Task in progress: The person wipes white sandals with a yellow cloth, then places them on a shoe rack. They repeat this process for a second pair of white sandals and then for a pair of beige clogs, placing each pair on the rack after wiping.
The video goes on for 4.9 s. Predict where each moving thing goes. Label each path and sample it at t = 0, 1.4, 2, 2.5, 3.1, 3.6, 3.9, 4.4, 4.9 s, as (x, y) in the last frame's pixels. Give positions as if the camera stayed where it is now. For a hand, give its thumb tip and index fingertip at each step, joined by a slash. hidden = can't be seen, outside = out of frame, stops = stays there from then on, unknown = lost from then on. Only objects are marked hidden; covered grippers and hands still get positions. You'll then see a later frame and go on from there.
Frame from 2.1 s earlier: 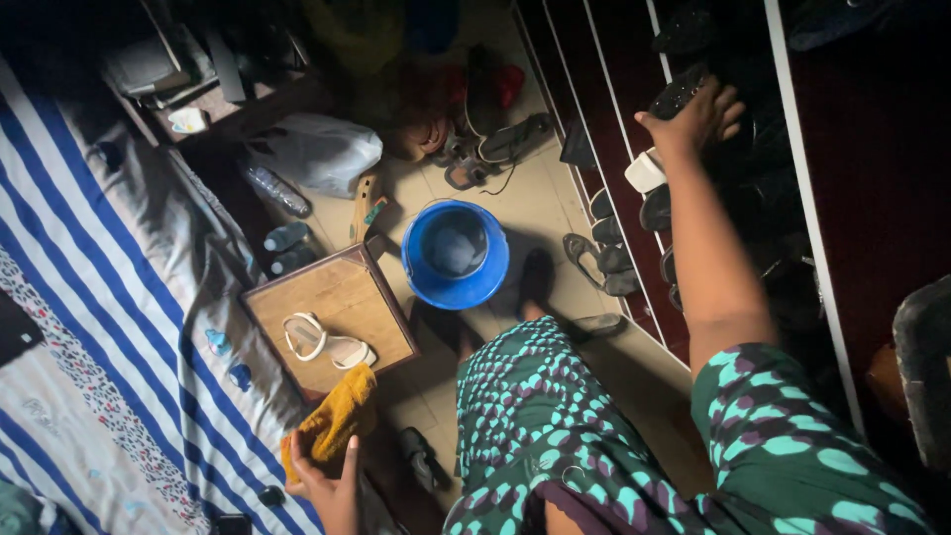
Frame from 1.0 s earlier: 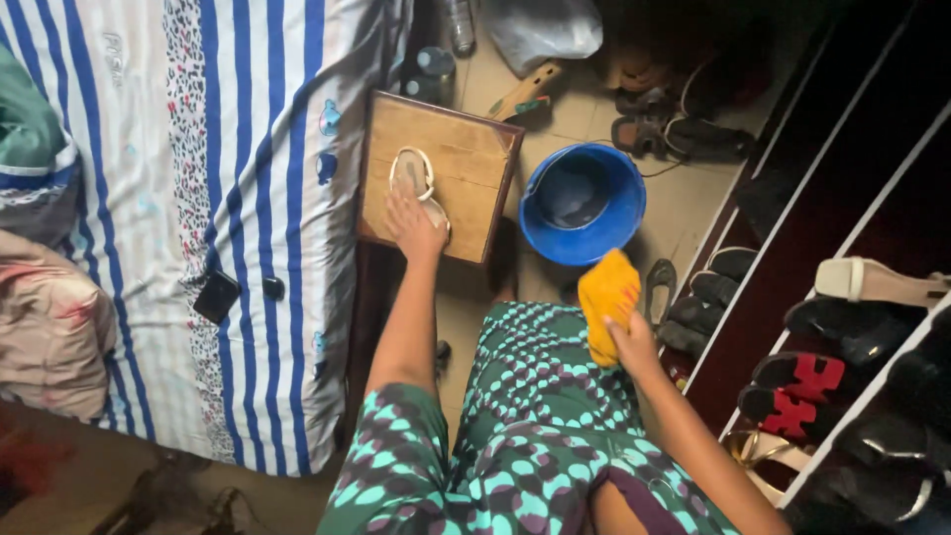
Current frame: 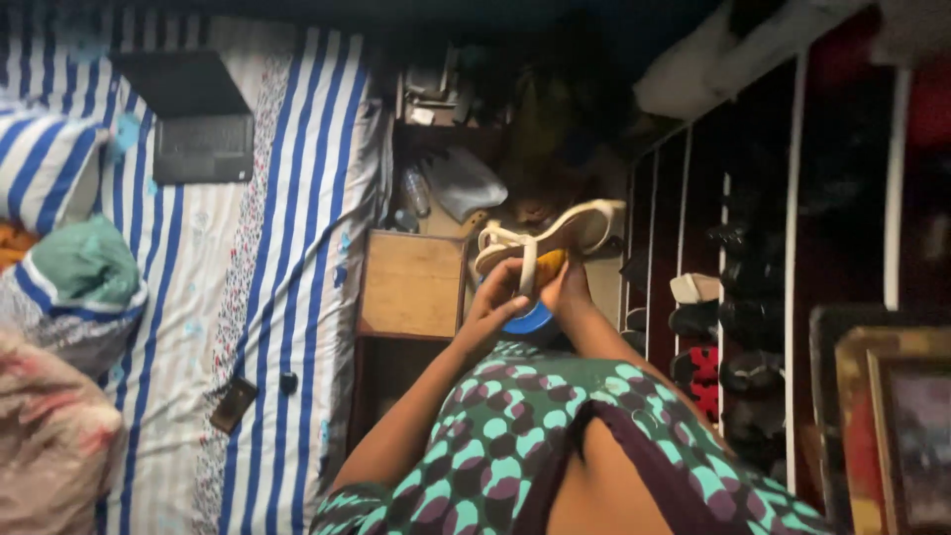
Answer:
yellow cloth: (547, 267) (551, 248) (578, 283) (608, 186) (627, 216) (631, 218) (642, 234) (618, 225) (599, 230)
white strappy sandal: (547, 242) (543, 312) (515, 225) (557, 320) (597, 279) (606, 286) (574, 236) (576, 224) (565, 211)
left hand: (530, 298)/(531, 263) (513, 230)/(554, 177) (497, 199)/(543, 201) (587, 271)/(592, 272) (591, 270)/(615, 293) (587, 279)/(609, 296) (557, 231)/(579, 212) (567, 235)/(598, 221) (548, 214)/(586, 200)
right hand: (566, 235)/(546, 238) (516, 275)/(548, 208) (592, 292)/(575, 275) (578, 195)/(604, 186) (663, 181)/(650, 188) (668, 192)/(652, 195) (697, 212)/(654, 186) (637, 215)/(649, 199) (584, 261)/(606, 235)

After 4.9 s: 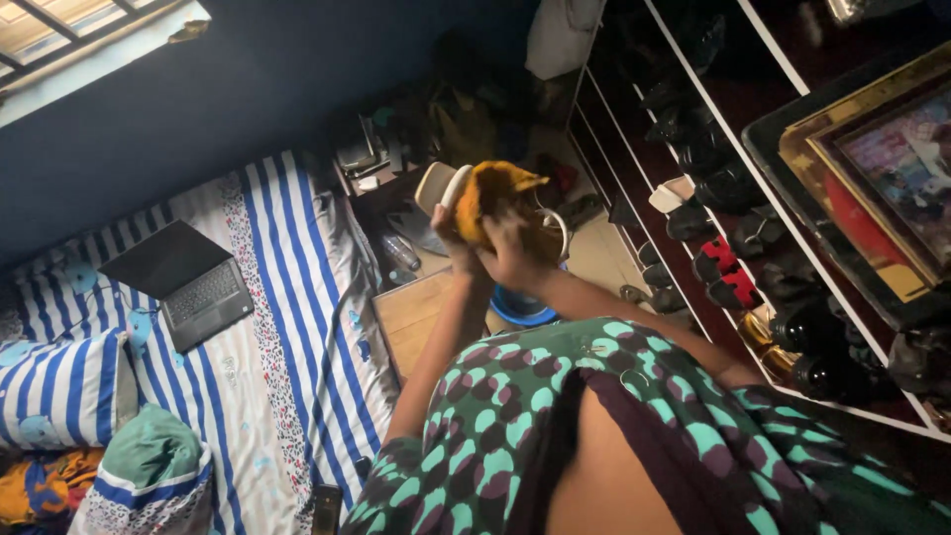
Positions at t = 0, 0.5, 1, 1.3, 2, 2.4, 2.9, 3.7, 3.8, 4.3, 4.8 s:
yellow cloth: (490, 196) (599, 187) (501, 226) (569, 222) (524, 250) (531, 278) (503, 305) (515, 199) (530, 176) (557, 187) (539, 293)
white strappy sandal: (458, 196) (435, 229) (444, 226) (450, 239) (447, 226) (377, 221) (442, 220) (476, 198) (501, 202) (464, 232) (441, 234)
left hand: (436, 203)/(465, 179) (365, 232)/(413, 189) (409, 238)/(453, 200) (407, 236)/(455, 202) (389, 217)/(446, 189) (327, 245)/(359, 190) (386, 209)/(437, 159) (527, 247)/(501, 209) (537, 252)/(514, 213) (426, 223)/(492, 204) (402, 219)/(438, 191)
right hand: (494, 227)/(497, 197) (535, 223)/(539, 197) (504, 259)/(515, 236) (499, 254)/(514, 237) (505, 249)/(518, 233) (519, 252)/(516, 262) (493, 246)/(487, 253) (507, 224)/(519, 239) (509, 213)/(523, 223) (573, 166)/(599, 163) (578, 291)/(551, 285)

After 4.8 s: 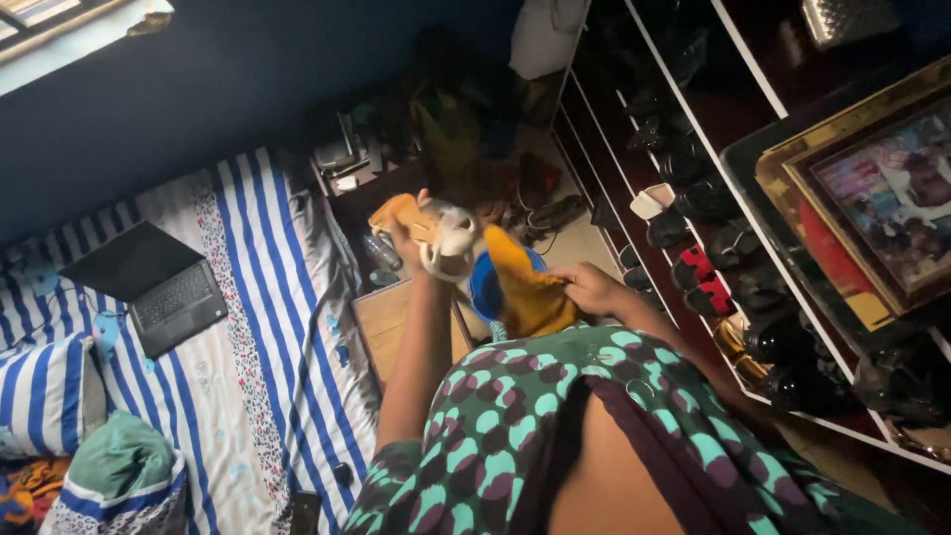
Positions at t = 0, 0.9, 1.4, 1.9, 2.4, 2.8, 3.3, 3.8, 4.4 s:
yellow cloth: (528, 290) (499, 282) (485, 278) (445, 307) (411, 331) (412, 368) (421, 256) (426, 229) (452, 237)
white strappy sandal: (428, 230) (498, 225) (485, 248) (488, 236) (548, 162) (553, 164) (602, 170) (608, 177) (622, 166)
left hand: (388, 215)/(425, 186) (521, 205)/(512, 215) (512, 237)/(490, 256) (498, 247)/(476, 243) (410, 319)/(384, 327) (406, 354)/(382, 371) (401, 258)/(389, 262) (411, 229)/(397, 231) (453, 236)/(435, 220)
right hand: (566, 288)/(540, 282) (600, 193)/(593, 194) (507, 254)/(496, 255) (493, 224)/(495, 221) (509, 193)/(530, 174) (523, 190)/(536, 168) (561, 182)/(585, 156) (587, 171)/(598, 154) (467, 250)/(454, 235)

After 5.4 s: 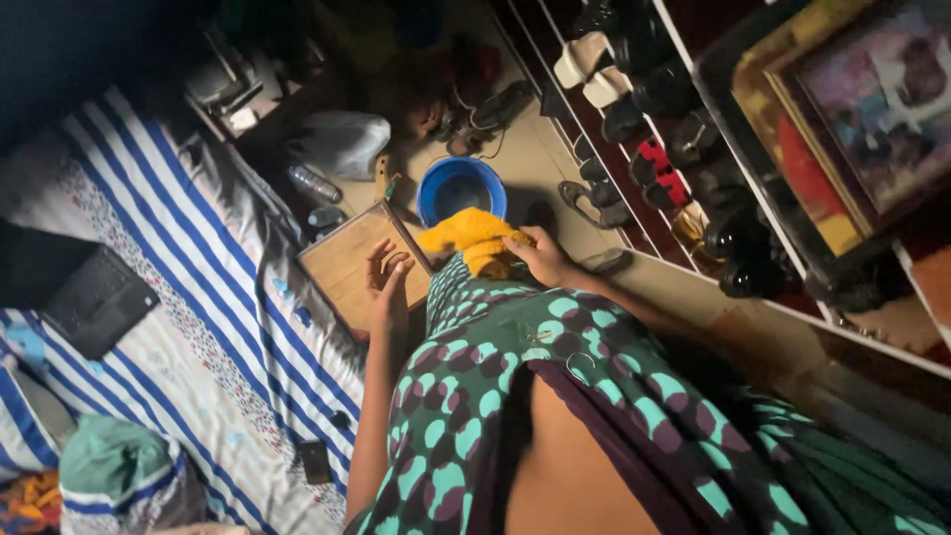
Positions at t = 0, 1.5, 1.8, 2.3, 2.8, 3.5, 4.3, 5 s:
yellow cloth: (473, 239) (388, 183) (386, 185) (421, 139) (466, 175) (453, 167) (459, 168) (460, 178)
left hand: (405, 264)/(385, 242) (387, 189)/(382, 188) (387, 193)/(380, 190) (423, 150)/(407, 133) (396, 203)/(369, 203) (395, 192)/(372, 193) (395, 187)/(365, 181) (397, 198)/(369, 198)
right hand: (493, 241)/(492, 240) (533, 62)/(549, 37) (541, 49)/(556, 22) (453, 164)/(446, 169) (472, 174)/(472, 175) (458, 171)/(458, 164) (467, 181)/(469, 182) (452, 189)/(449, 181)

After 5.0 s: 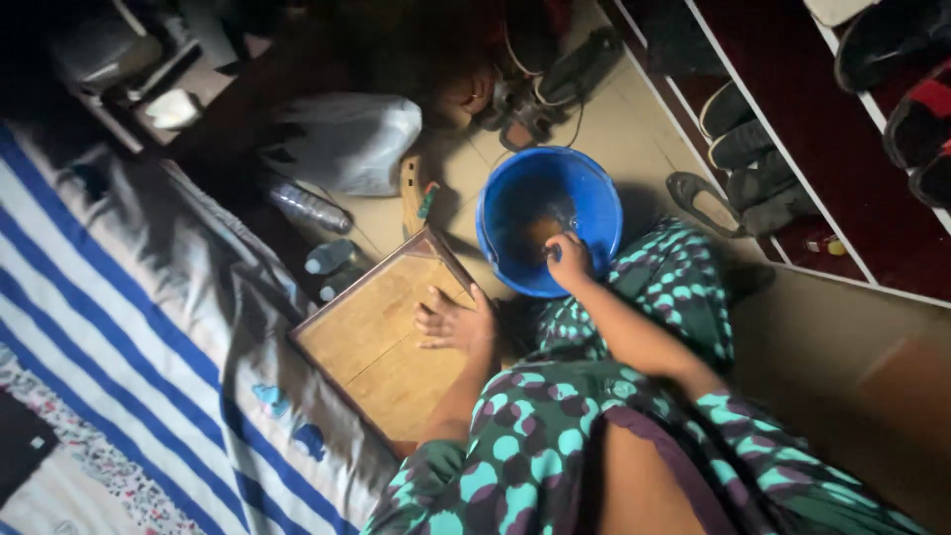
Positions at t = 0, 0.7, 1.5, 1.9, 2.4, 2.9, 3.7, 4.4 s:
beige clog with orange and green strap: (416, 196) (416, 196) (416, 196) (416, 196) (405, 188) (397, 138) (353, 113) outside
beige clog with orange and green strap: hidden hidden hidden hidden (429, 90) (429, 90) (405, 85) (528, 127)
white plastic bag: (349, 143) (349, 143) (349, 143) (369, 139) (358, 147) stops
left hand: (475, 289)/(429, 292) (474, 277)/(435, 274) (434, 209)/(414, 212) (427, 205)/(405, 205) (418, 204)/(400, 206) (416, 203)/(399, 204) (413, 202)/(397, 203) (444, 216)/(430, 216)
right hand: (552, 255)/(549, 245) (524, 208)/(513, 194) (481, 121)/(477, 112) (420, 129)/(423, 112) (433, 186)/(439, 194) (431, 155)/(445, 126) (388, 85)/(394, 104) (539, 58)/(548, 48)

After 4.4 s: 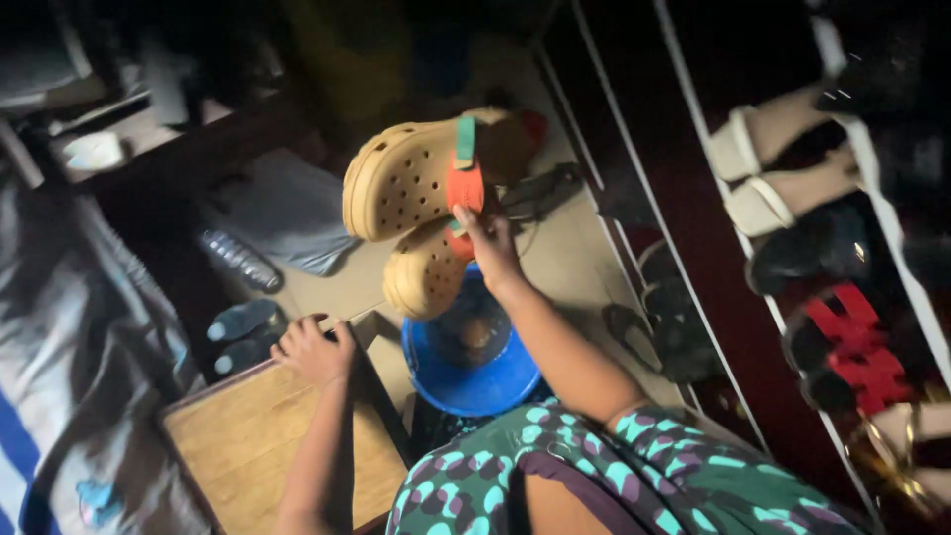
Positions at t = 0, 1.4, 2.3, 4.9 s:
beige clog with orange and green strap: (423, 175) (608, 175) (661, 13) hidden
beige clog with orange and green strap: (429, 267) (610, 248) (660, 94) hidden
right hand: (447, 208)/(464, 193) (600, 182)/(628, 187) (678, 22)/(695, 24) unknown

